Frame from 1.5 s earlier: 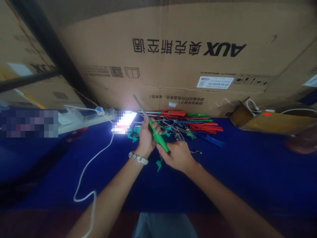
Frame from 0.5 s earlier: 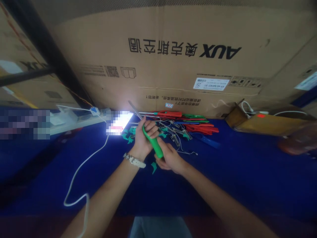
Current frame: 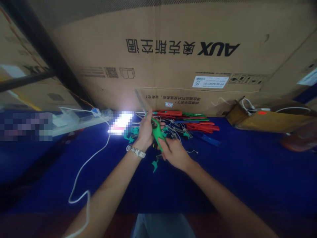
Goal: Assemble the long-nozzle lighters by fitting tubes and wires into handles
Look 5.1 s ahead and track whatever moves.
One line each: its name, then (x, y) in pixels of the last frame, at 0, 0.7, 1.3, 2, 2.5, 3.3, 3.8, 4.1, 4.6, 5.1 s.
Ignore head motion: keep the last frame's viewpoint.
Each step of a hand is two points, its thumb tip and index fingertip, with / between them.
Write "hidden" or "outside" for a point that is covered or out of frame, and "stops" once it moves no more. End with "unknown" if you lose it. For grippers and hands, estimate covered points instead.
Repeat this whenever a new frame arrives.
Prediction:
green long-nozzle lighter: (157, 132) (148, 140) (149, 145) (151, 140) (159, 131) (151, 150) (149, 148) stops
black and yellow screwdriver: hidden (162, 142) (165, 138) (164, 135) (173, 129) (183, 119) (163, 120) (160, 122) (180, 121) (187, 124)
left hand: (153, 108)/(154, 118) (144, 112)/(140, 126) (143, 118)/(139, 133) (138, 115)/(140, 130) (147, 133)/(143, 130) (157, 154)/(160, 146) (153, 148)/(154, 141) (135, 133)/(135, 138) (155, 139)/(152, 136) (159, 137)/(159, 139)
right hand: (158, 140)/(160, 151) (164, 147)/(167, 152) (166, 141)/(169, 139) (156, 140)/(165, 145) (164, 135)/(172, 140) (177, 111)/(176, 127) (153, 119)/(158, 129) (149, 121)/(155, 130) (170, 116)/(169, 124) (174, 119)/(174, 126)

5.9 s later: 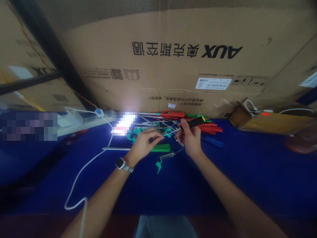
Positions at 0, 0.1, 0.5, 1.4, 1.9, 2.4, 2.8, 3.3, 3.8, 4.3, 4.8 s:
black and yellow screwdriver: (193, 123) (194, 123) (195, 122) (191, 125) (191, 123) (182, 126) (179, 126) (173, 123) (178, 121) (173, 118) (175, 122)
left hand: (163, 137)/(164, 139) (163, 137)/(164, 139) (163, 137)/(163, 138) (162, 137)/(161, 140) (169, 150)/(165, 140) (167, 148)/(165, 141) stops
right hand: (182, 118)/(180, 125) (183, 117)/(180, 125) (183, 118)/(180, 126) (178, 121)/(178, 128) (178, 122)/(181, 130) (172, 124)/(176, 133) (169, 125)/(175, 135) (164, 125)/(171, 133) (169, 126)/(168, 120) (166, 127)/(170, 122) (169, 128)/(173, 124)

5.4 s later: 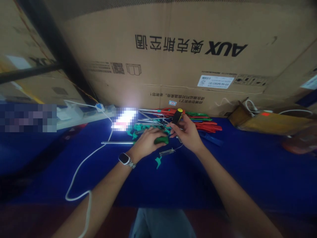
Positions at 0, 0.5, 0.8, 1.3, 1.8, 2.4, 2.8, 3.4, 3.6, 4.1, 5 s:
black and yellow screwdriver: (176, 118) (177, 119) (177, 119) (174, 119) (174, 119) (175, 120) (170, 119) (174, 122) (174, 124) (174, 123) (174, 120)
left hand: (166, 145)/(167, 138) (166, 145)/(169, 138) (166, 145)/(169, 139) (166, 145)/(169, 141) (170, 132)/(169, 133) (170, 133)/(172, 133) (170, 132)/(170, 135) (171, 134)/(172, 135) (173, 132)/(168, 133) (169, 134)/(172, 136) (166, 145)/(168, 136)
right hand: (169, 125)/(174, 121) (171, 125)/(175, 121) (170, 125)/(174, 121) (168, 127)/(165, 125) (163, 124)/(171, 126) (169, 126)/(170, 124) (164, 129)/(168, 123) (167, 129)/(167, 127) (164, 129)/(170, 128) (171, 131)/(167, 124) (165, 125)/(171, 122)

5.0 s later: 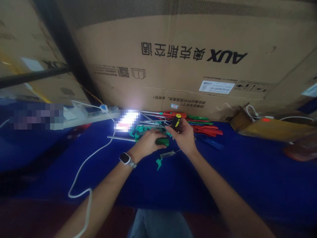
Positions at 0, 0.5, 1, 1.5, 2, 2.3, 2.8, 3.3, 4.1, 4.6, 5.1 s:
green long-nozzle lighter: (156, 141) (156, 142) (155, 142) (153, 142) (151, 141) (156, 132) (167, 127) (159, 131) (146, 144) (145, 144) (139, 152)
black and yellow screwdriver: (176, 123) (178, 124) (178, 120) (172, 137) (170, 140) (169, 142) (166, 145) stops
left hand: (167, 147)/(169, 138) (167, 146)/(169, 141) (166, 146)/(168, 140) (154, 147)/(155, 138) (156, 143)/(155, 139) (150, 125)/(148, 122) (149, 114)/(155, 119) (152, 113)/(157, 117) (155, 119)/(152, 129) (154, 121)/(152, 131) (159, 130)/(152, 139)
right hand: (166, 127)/(172, 124) (169, 129)/(177, 128) (171, 124)/(175, 128) (173, 141)/(176, 140) (158, 144)/(161, 140) (161, 138)/(167, 137) (169, 134)/(173, 143) (159, 140)/(159, 148) (163, 135)/(163, 143) (159, 129)/(161, 130) (170, 125)/(175, 125)

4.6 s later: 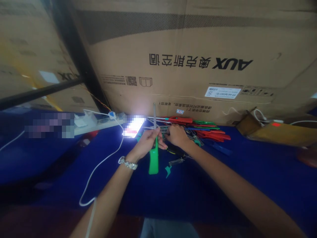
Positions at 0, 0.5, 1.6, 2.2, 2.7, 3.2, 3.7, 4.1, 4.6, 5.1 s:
green long-nozzle lighter: (155, 151) (150, 159) (145, 145) (149, 145) (149, 144) (161, 144) (155, 145) (163, 141) (164, 140) (163, 143)
small green nozzle collar: hidden (180, 132) (193, 129) (192, 135) (190, 133) (171, 140) (165, 140) (173, 137) (172, 138) (170, 141)
left hand: (163, 128)/(161, 137) (168, 137)/(161, 145) (164, 141)/(160, 143) (166, 143)/(162, 146) (164, 141)/(160, 144) (168, 142)/(168, 141) (166, 146)/(168, 132) (169, 143)/(170, 137) (169, 142)/(167, 141) (170, 145)/(168, 142)
right hand: (166, 135)/(168, 136) (179, 132)/(183, 131) (191, 132)/(190, 126) (190, 139)/(185, 129) (191, 130)/(188, 131) (172, 138)/(170, 135) (164, 140)/(166, 139) (174, 134)/(174, 137) (174, 136)/(174, 136) (171, 140)/(171, 139)

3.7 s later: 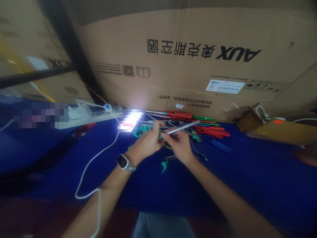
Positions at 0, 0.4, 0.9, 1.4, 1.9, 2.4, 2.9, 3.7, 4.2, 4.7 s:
green long-nozzle lighter: (151, 139) (159, 136) (161, 135) (159, 138) (157, 139) (161, 134) (162, 133) (165, 139) (171, 138) (176, 125)
small green nozzle collar: (161, 135) (170, 132) (169, 132) (167, 135) hidden hidden hidden hidden hidden hidden
left hand: (163, 140)/(165, 127) (166, 138)/(167, 131) (166, 137)/(164, 136) (167, 139)/(165, 137) (163, 144)/(168, 129) (152, 112)/(165, 117) (154, 112)/(157, 122) (163, 119)/(167, 122) (169, 123)/(170, 129) (166, 122)/(166, 118)
right hand: (161, 135)/(163, 133) (171, 128)/(172, 131) (171, 130)/(172, 130) (167, 134)/(168, 134) (161, 136)/(164, 136) (158, 143)/(163, 131) (161, 140)/(162, 146) (166, 134)/(163, 147) (161, 140)/(162, 136) (182, 132)/(179, 123)

